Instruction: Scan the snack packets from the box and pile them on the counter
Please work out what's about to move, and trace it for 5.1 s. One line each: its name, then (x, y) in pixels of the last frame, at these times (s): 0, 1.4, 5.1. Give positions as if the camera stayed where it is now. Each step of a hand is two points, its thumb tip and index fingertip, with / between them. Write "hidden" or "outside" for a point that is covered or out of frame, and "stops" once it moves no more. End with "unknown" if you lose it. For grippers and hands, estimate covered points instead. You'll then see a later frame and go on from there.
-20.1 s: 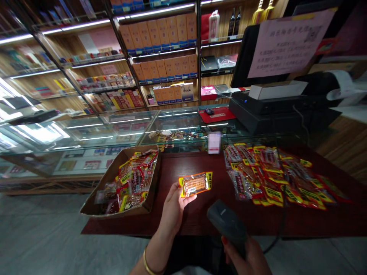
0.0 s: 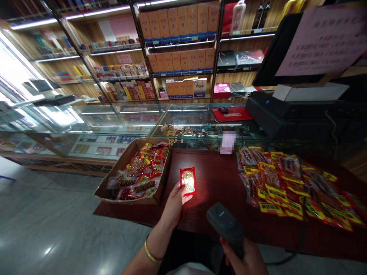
black handheld barcode scanner: (226, 225) (217, 212) hidden
small red snack packet: (188, 181) (196, 183) (239, 188)
left hand: (187, 185)/(187, 182) (197, 189)/(197, 183) (193, 190)/(196, 192)
right hand: (223, 237)/(228, 255) (214, 220)/(212, 227) unknown

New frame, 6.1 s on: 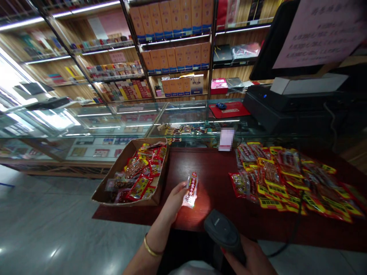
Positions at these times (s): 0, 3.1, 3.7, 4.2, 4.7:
black handheld barcode scanner: (224, 231) (236, 230) (240, 227) (244, 227) (248, 228)
narrow clear snack packet: (191, 189) (238, 184) stops
small red snack packet: (140, 186) (194, 187) (204, 187) (208, 188) (209, 187)
left hand: (192, 188)/(193, 184) (194, 185)/(195, 179) (205, 188)/(206, 182) (208, 189)/(208, 183) (209, 188)/(210, 182)
right hand: (224, 249)/(218, 238) (233, 247)/(234, 251) (239, 240)/(242, 257) unknown

